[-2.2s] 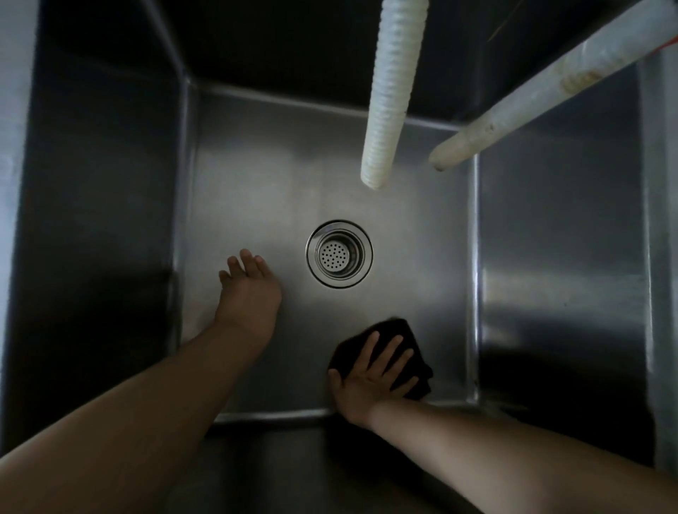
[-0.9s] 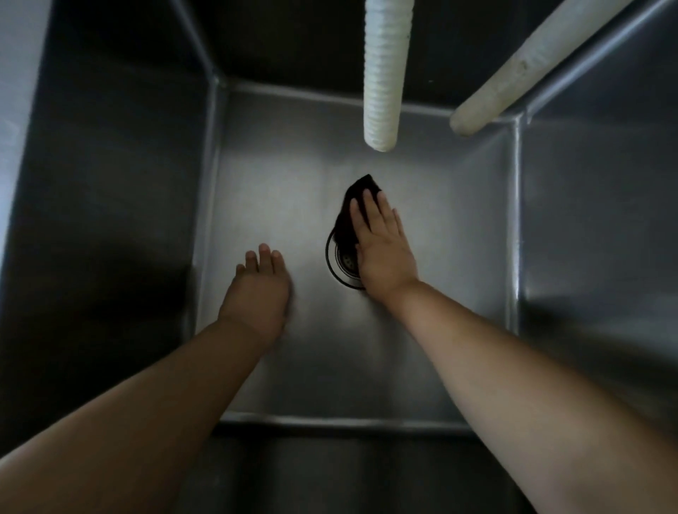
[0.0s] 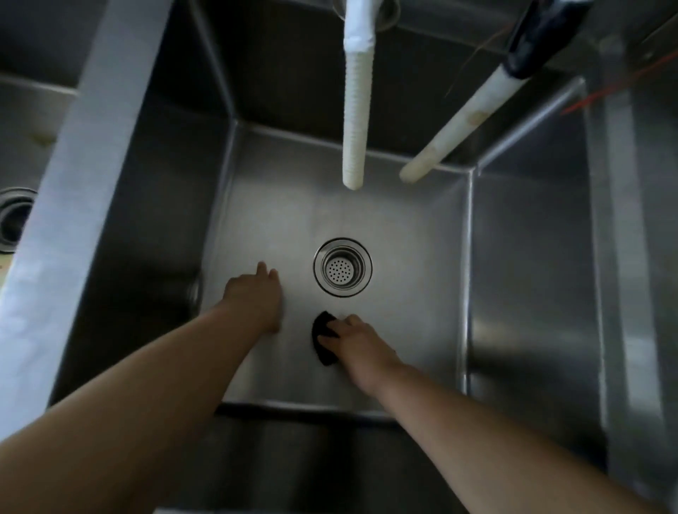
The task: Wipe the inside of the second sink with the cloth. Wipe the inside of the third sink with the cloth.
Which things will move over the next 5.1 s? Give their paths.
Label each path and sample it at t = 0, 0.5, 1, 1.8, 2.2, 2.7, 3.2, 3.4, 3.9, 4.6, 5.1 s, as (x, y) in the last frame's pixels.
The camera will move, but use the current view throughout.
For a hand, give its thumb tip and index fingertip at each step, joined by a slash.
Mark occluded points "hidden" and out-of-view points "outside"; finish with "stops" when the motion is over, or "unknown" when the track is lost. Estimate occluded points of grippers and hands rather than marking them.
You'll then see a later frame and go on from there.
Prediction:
dark brown cloth: (327, 338) (316, 371) (88, 465) outside outside outside outside outside outside outside outside
left hand: (273, 315)/(266, 274) (208, 358)/(195, 332) outside unknown
right hand: (338, 344)/(320, 328) (343, 394)/(305, 348) (111, 513)/(60, 417) outside outside outside outside outside outside outside outside

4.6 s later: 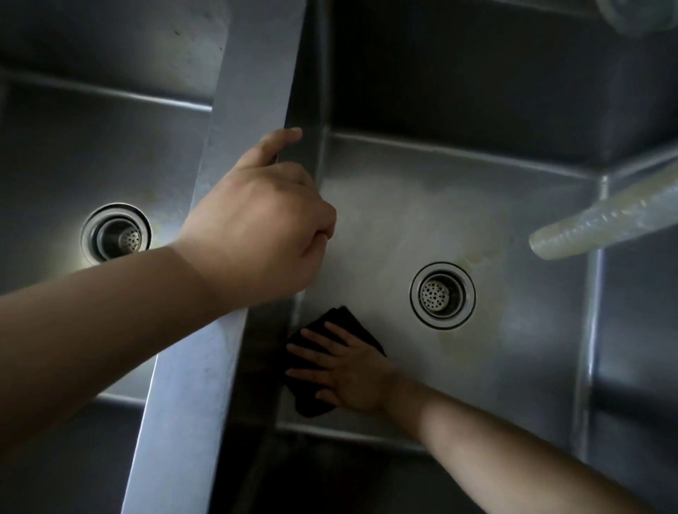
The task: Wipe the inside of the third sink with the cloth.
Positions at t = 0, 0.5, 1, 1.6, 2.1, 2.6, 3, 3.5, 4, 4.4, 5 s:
dark brown cloth: (331, 360) (354, 197) (356, 163) (552, 203) (509, 243) (467, 243) (477, 355) (405, 265) (454, 359) (484, 299) (479, 299)
left hand: (317, 222)/(313, 238) (312, 219)/(307, 239) (311, 223)/(299, 241) (323, 258)/(325, 251) (353, 327)/(356, 271) (355, 343)/(357, 272) (357, 348)/(357, 272) (354, 343)/(357, 271) (358, 347)/(357, 273) (365, 318)/(378, 273) (386, 345)/(428, 287)
right hand: (317, 390)/(295, 366) (332, 219)/(315, 193) (337, 172)/(332, 139) (530, 205)/(547, 178) (473, 239)/(498, 211) (448, 256)/(450, 221) (460, 387)/(451, 339) (393, 283)/(401, 244) (448, 394)/(430, 350) (458, 323)/(456, 291) (434, 304)/(431, 293)

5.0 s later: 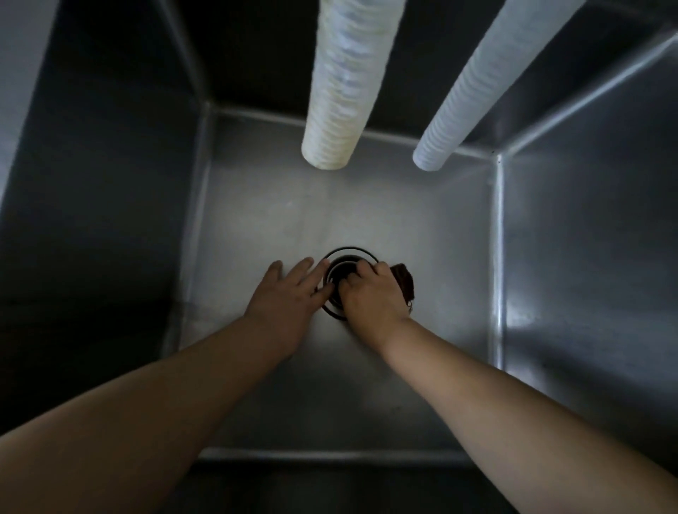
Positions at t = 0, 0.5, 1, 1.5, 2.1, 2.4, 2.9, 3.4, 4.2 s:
dark brown cloth: (390, 284) (391, 291) (396, 285) (394, 295) (369, 370) (411, 243) (426, 281) (415, 301) (421, 163)
left hand: (289, 343)/(334, 273) (290, 348)/(332, 270) (292, 349)/(336, 273) (294, 350)/(337, 271) (294, 348)/(336, 265) (293, 350)/(328, 256) (294, 354)/(329, 258) stops
right hand: (344, 293)/(343, 282) (347, 295)/(328, 278) (347, 291)/(340, 284) (342, 293)/(344, 292) (361, 390)/(351, 369) (405, 265)/(401, 234) (398, 310)/(404, 265) (397, 333)/(393, 285) (409, 181)/(403, 145)

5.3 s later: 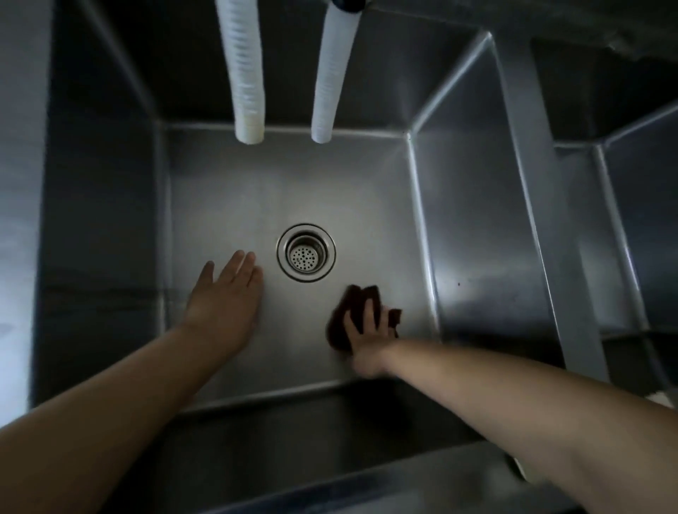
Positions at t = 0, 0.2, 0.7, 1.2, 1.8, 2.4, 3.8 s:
dark brown cloth: (360, 317) (289, 343) (407, 289) (378, 361) (187, 362) (222, 200) (318, 309)
left hand: (256, 311)/(260, 258) (212, 309)/(212, 244) (112, 267)/(96, 255) (106, 245)/(103, 252) (97, 247)/(101, 254) (93, 244)/(100, 258) (100, 240)/(91, 265)
right hand: (366, 357)/(345, 310) (277, 386)/(261, 343) (424, 315)/(411, 275) (387, 372)/(395, 369) (197, 394)/(179, 379) (210, 229)/(205, 192) (321, 342)/(306, 310)

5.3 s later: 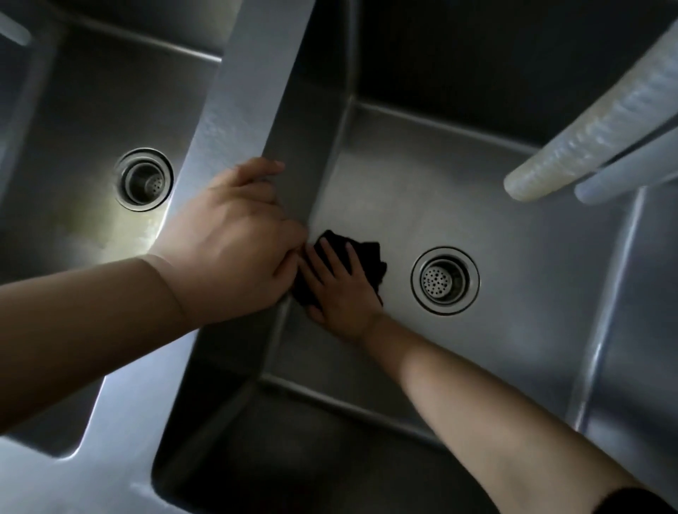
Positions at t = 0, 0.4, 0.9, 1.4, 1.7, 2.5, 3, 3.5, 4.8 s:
dark brown cloth: (339, 270) (396, 160) (386, 143) (337, 347) (416, 365) (476, 178) (601, 203) (556, 386) (322, 415)
left hand: (291, 238)/(276, 253) (290, 242)/(277, 254) (289, 240)/(276, 253) (269, 245)/(263, 256) (331, 295)/(325, 287) (408, 292)/(409, 282) (376, 330)/(390, 317) (363, 344)/(362, 335) (103, 447)/(116, 395)
right hand: (311, 307)/(307, 262) (369, 183)/(373, 149) (357, 153)/(377, 118) (321, 382)/(303, 343) (412, 403)/(386, 363) (453, 200)/(455, 161) (577, 218)/(607, 189) (529, 418)/(549, 358) (334, 397)/(348, 407)

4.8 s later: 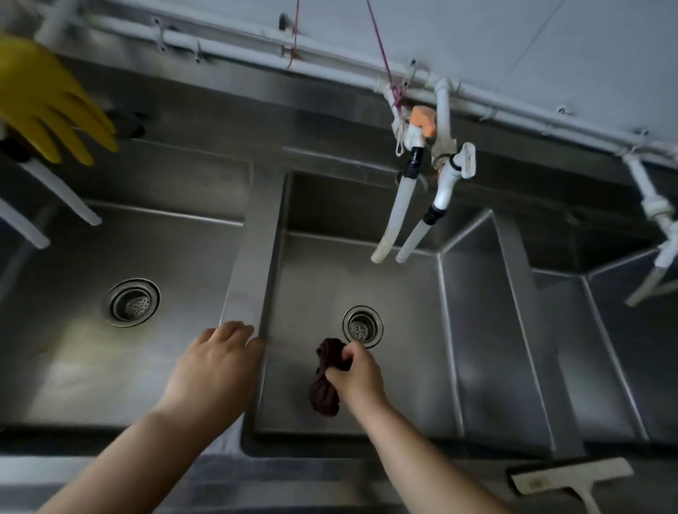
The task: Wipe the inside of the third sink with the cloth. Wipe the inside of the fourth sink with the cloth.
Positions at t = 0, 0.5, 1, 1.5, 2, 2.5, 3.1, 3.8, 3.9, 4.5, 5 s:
dark brown cloth: (328, 376) (312, 391) (72, 420) outside (32, 361) (118, 334) (174, 273) (143, 338) (116, 347) (87, 253) (147, 313)
left hand: (242, 399)/(248, 369) (259, 397)/(278, 346) (36, 426)/(41, 403) outside outside (82, 303)/(99, 289) (55, 304)/(70, 292) outside outside outside outside
right hand: (331, 369)/(340, 363) (307, 389)/(321, 384) (88, 422)/(73, 415) outside (68, 363)/(62, 358) (147, 326)/(155, 306) (152, 276)/(172, 247) (112, 364)/(133, 328) (92, 380)/(104, 339) (70, 260)/(77, 230) (124, 323)/(142, 298)

